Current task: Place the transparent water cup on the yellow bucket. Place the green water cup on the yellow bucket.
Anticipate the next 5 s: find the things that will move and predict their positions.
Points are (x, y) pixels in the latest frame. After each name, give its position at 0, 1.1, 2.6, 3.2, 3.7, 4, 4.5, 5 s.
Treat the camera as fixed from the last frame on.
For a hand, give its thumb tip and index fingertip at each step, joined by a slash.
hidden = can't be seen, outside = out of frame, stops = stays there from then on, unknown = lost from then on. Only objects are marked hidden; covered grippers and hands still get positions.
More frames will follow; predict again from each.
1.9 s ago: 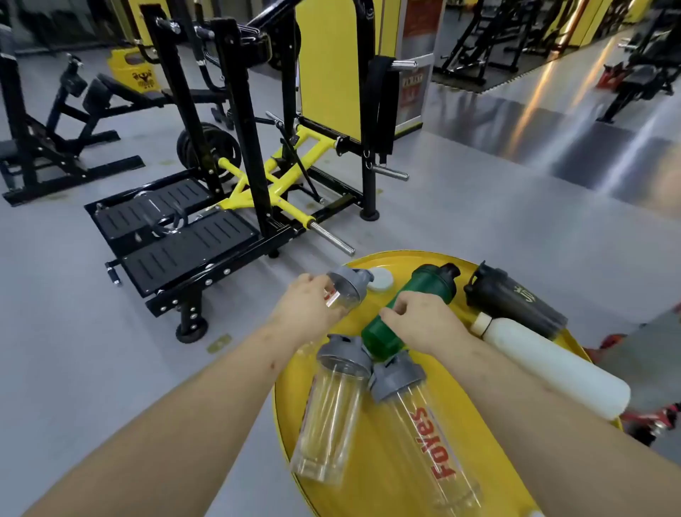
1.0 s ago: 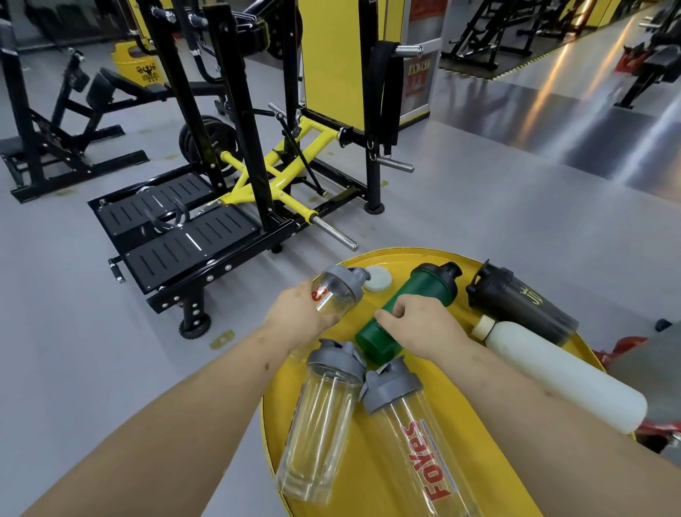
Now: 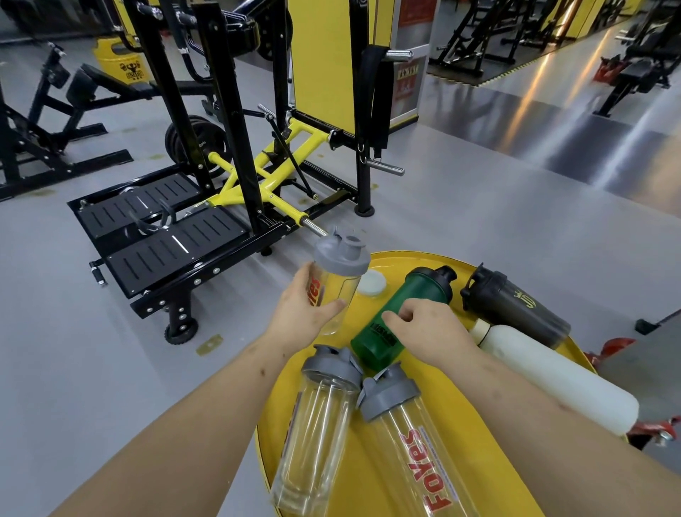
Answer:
green shaker bottle with black lid: (403, 314) (403, 314) (409, 314) (437, 277) (429, 277) (430, 283) stops
left hand: (347, 296)/(315, 260) (341, 310)/(309, 266) (367, 321)/(359, 342) (396, 316)/(391, 330) (403, 316)/(395, 291) (415, 319)/(394, 272) stops
right hand: (387, 308)/(402, 328) (388, 307)/(402, 332) (397, 299)/(410, 313) (421, 272)/(443, 273) (414, 298)/(440, 266) (413, 306)/(441, 269) (414, 315)/(438, 276) (412, 315)/(438, 274)

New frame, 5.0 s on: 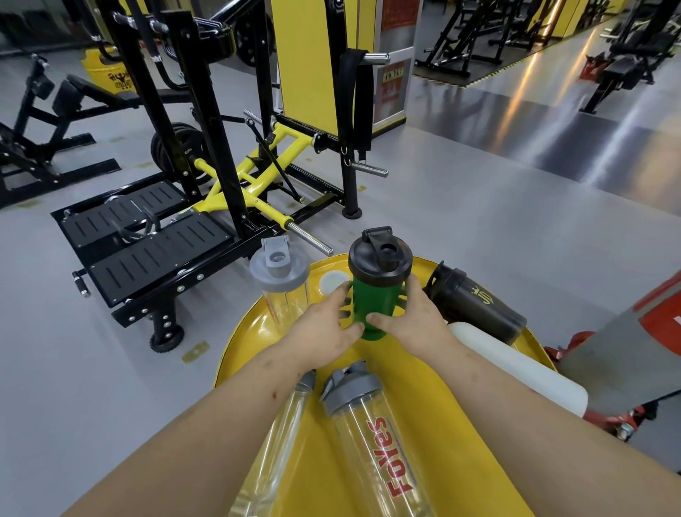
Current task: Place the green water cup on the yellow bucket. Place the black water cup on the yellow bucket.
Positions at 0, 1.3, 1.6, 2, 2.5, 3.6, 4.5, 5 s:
black shaker bottle with yellow logo: (476, 303) (476, 303) (469, 296) (463, 302) (462, 305) (466, 293) stops
left hand: (362, 321)/(353, 276) (440, 341)/(443, 348) (450, 327)/(451, 328) (452, 321)/(449, 309) (450, 319)/(442, 303) (458, 312)/(447, 299) (458, 317)/(448, 298) (459, 326)/(443, 300)
right hand: (366, 315)/(394, 274) (466, 325)/(456, 324) (479, 304)/(476, 289) (466, 306)/(477, 292) (454, 306)/(470, 292) (454, 317)/(477, 278) (458, 322)/(478, 278) (463, 327)/(476, 284)

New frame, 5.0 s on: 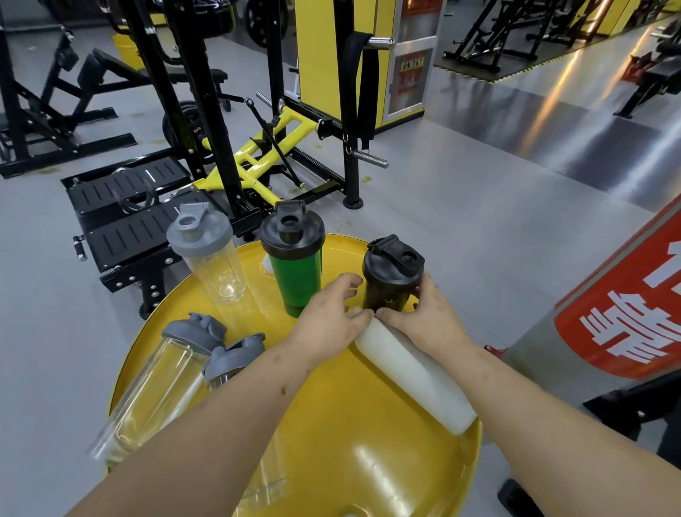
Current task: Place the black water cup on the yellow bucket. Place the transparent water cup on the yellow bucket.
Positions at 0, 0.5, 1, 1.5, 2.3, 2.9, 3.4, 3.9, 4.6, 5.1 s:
clear shaker bottle with grey lid: (160, 388) (160, 388) (160, 388) (157, 388) (156, 362) (147, 336) (153, 337) (158, 339) (165, 339) (165, 339)
clear shaker bottle with grey lid and red lettering: (236, 373) (236, 373) (236, 373) (236, 373) (236, 373) (236, 373) (236, 373) (236, 373) (236, 373) (227, 442)
left hand: (372, 308)/(363, 282) (330, 322)/(326, 296) (200, 338)/(206, 324) (171, 370)/(159, 332) (165, 363)/(156, 324) (155, 360)/(132, 301) (159, 369)/(135, 305) (164, 372)/(134, 306) (143, 397)/(133, 407) (222, 410)/(217, 399)
right hand: (378, 310)/(403, 270) (381, 309)/(407, 302) (228, 346)/(232, 351) (171, 379)/(186, 387) (160, 356)/(207, 339) (154, 350)/(185, 307) (159, 363)/(180, 320) (160, 366)/(183, 322) (212, 363)/(223, 334) (260, 389)/(302, 366)

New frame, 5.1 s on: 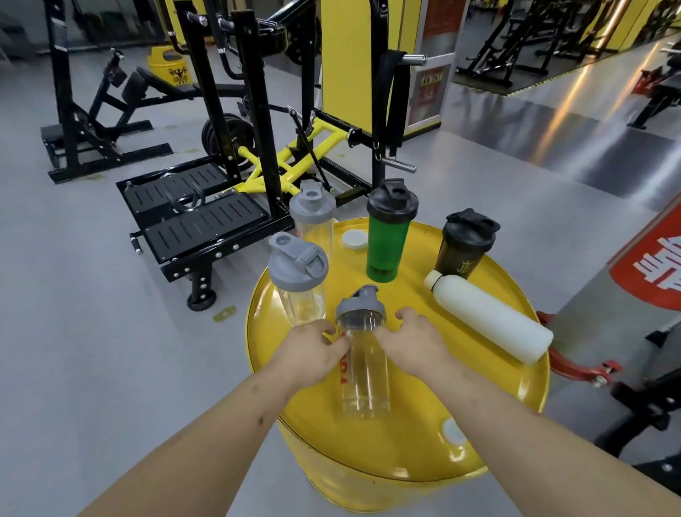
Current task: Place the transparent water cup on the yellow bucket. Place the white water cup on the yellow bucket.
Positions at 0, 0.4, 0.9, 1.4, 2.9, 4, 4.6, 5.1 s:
clear shaker bottle with grey lid and red lettering: (363, 353) (374, 350) (393, 297) (394, 290) stops
white water bottle: (491, 316) (491, 316) (491, 316) (491, 316) (485, 312) (483, 287) (493, 291) (485, 292)
left hand: (350, 335)/(336, 334) (370, 333)/(353, 330) (393, 307)/(372, 276) (391, 310)/(378, 271) (454, 361)/(451, 369) (472, 333)/(457, 282) (482, 342)/(467, 288) (456, 345)/(449, 302)
right hand: (376, 321)/(399, 311) (382, 327)/(385, 339) (401, 303)/(410, 272) (401, 310)/(410, 269) (484, 332)/(491, 293) (463, 316)/(485, 276) (467, 323)/(489, 285) (466, 331)/(492, 295)

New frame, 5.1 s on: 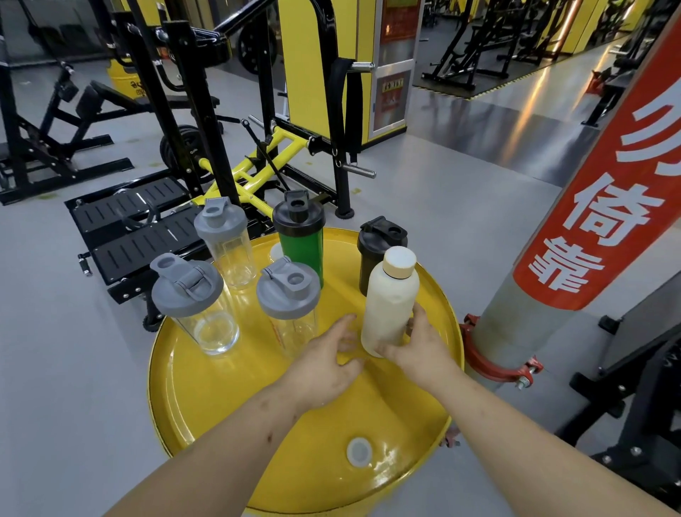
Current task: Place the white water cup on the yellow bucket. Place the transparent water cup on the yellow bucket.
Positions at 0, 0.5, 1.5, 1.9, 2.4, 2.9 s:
left hand: (361, 360)/(357, 315) (290, 365)/(259, 384) (250, 351)/(250, 369) (201, 348)/(176, 341) (195, 332)/(181, 305) (196, 335)/(181, 314)
right hand: (373, 344)/(405, 303) (325, 359)/(338, 345) (279, 385)/(292, 394) (211, 348)/(243, 311) (211, 334)/(238, 301) (213, 335)/(243, 302)

